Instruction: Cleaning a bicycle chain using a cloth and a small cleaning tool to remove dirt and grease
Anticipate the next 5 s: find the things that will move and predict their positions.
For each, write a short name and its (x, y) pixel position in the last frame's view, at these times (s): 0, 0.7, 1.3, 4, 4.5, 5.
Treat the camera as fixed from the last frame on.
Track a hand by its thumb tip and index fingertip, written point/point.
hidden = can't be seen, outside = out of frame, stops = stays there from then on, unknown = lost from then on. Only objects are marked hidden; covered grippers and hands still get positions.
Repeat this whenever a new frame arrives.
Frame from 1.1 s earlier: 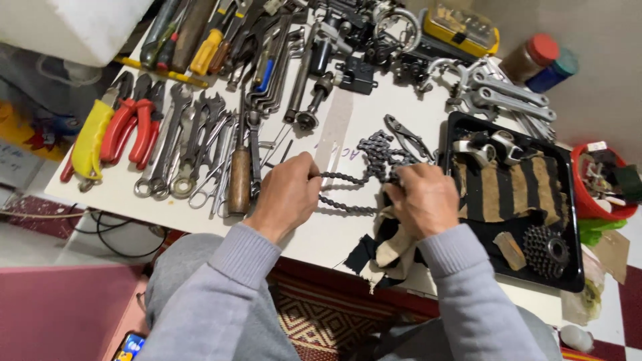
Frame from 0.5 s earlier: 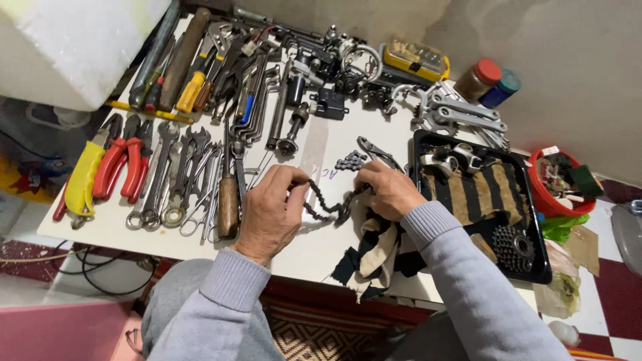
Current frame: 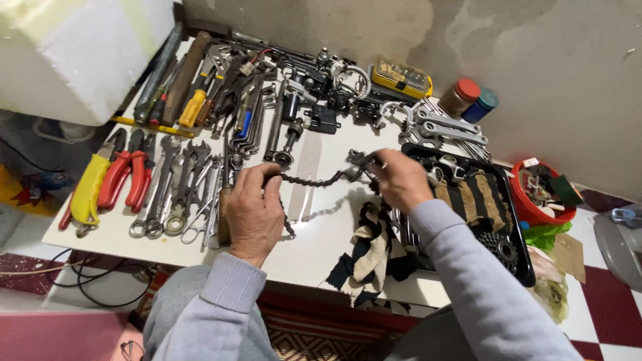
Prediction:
black bicycle chain: (333, 179) (389, 97) (424, 90) (505, 92) (473, 94) (459, 101)
left hand: (278, 175)/(278, 168) (299, 182)/(302, 173) (475, 106)/(441, 53) (587, 56)/(586, 31) (453, 154)/(451, 146) (397, 88)/(398, 80)
right hand: (372, 170)/(375, 162) (458, 42)/(456, 38) (452, 44)/(471, 22) unknown

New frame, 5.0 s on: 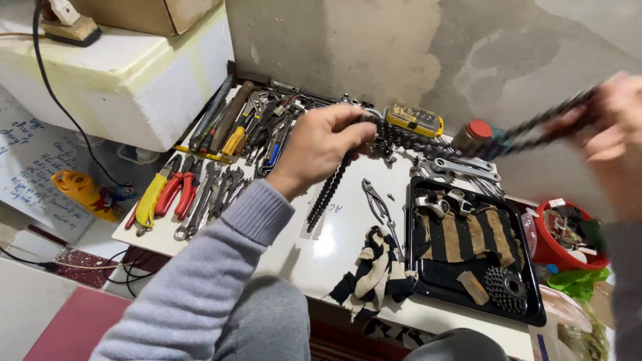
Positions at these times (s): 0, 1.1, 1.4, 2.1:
black bicycle chain: (421, 140) (406, 176) (409, 177) (421, 170)
left hand: (374, 130)/(378, 124) (438, 131)/(439, 126) (454, 128)/(455, 125) (361, 163)/(373, 146)

